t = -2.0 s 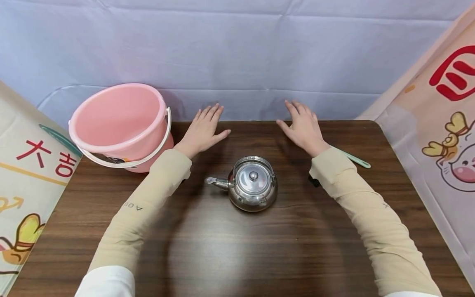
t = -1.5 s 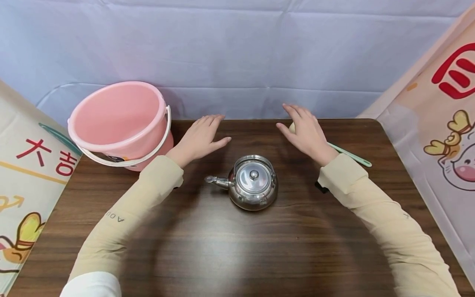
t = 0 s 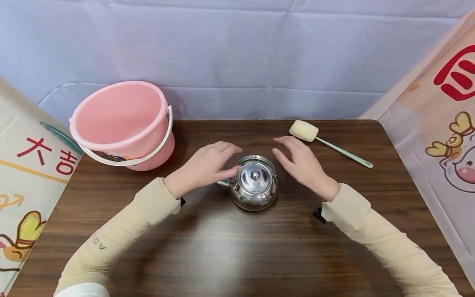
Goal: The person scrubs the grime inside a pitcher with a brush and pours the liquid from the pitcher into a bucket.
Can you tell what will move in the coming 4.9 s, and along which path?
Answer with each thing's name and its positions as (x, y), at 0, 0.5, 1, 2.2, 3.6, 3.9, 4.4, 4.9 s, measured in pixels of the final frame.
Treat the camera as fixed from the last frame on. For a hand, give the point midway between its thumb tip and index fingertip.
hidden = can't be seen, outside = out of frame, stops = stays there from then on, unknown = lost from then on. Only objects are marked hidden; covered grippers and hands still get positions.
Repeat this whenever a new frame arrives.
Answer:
round steel lid with knob: (255, 177) (255, 177) (255, 177) (256, 176) (256, 174) (256, 170) (250, 160) (242, 152)
left hand: (246, 159) (252, 164) (259, 169) (266, 177) (265, 172) (264, 168) (258, 157) (250, 149)
right hand: (280, 145) (277, 153) (274, 159) (274, 164) stops

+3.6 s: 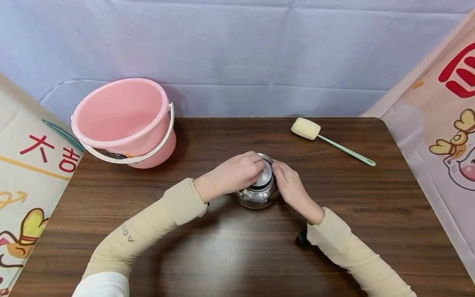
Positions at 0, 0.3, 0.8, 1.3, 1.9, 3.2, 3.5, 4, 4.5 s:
round steel lid with knob: (258, 172) (257, 167) (251, 157) (243, 149) (233, 142) (226, 149) (225, 151) (224, 156) (223, 159)
left hand: (267, 170) (265, 166) (260, 154) (252, 146) (241, 138) (233, 146) (232, 148) (232, 152) (231, 155)

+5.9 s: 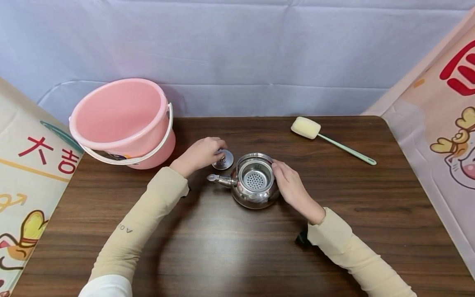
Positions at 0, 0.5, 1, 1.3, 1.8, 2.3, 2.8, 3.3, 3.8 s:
left hand: (231, 152) (238, 155) (245, 159) (250, 165) (257, 175) (262, 186) (263, 191) stops

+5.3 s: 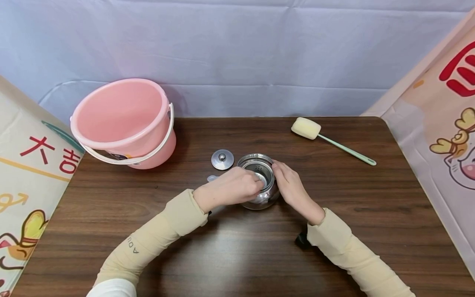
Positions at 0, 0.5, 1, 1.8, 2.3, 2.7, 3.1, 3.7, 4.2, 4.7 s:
perforated steel strainer cup: (257, 176) (257, 176) (257, 176) (257, 174) (259, 171) (258, 169) (256, 163) (245, 151) (233, 143) (222, 140)
left hand: (260, 190) (259, 189) (258, 187) (258, 185) (258, 182) (257, 180) (255, 173) (245, 164) (235, 156) (224, 154)

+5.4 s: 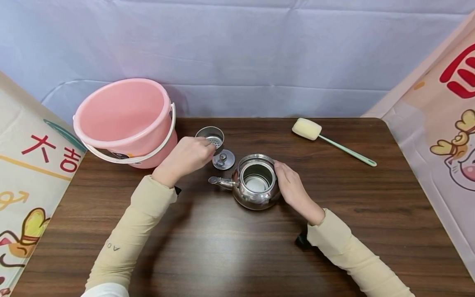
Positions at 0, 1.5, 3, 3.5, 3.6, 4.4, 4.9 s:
perforated steel strainer cup: (209, 139) (197, 153) stops
left hand: (214, 152) (203, 161) (207, 164) (221, 164) (224, 164) (239, 167) (240, 173)

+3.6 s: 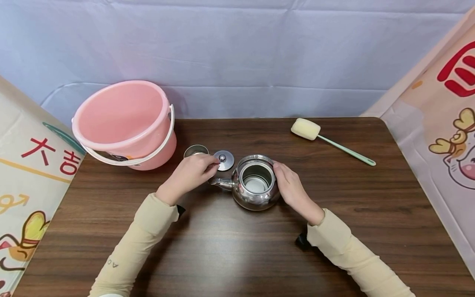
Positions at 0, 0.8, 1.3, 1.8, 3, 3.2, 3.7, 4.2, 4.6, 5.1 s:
left hand: (223, 165) (238, 168) (239, 173) (237, 176) stops

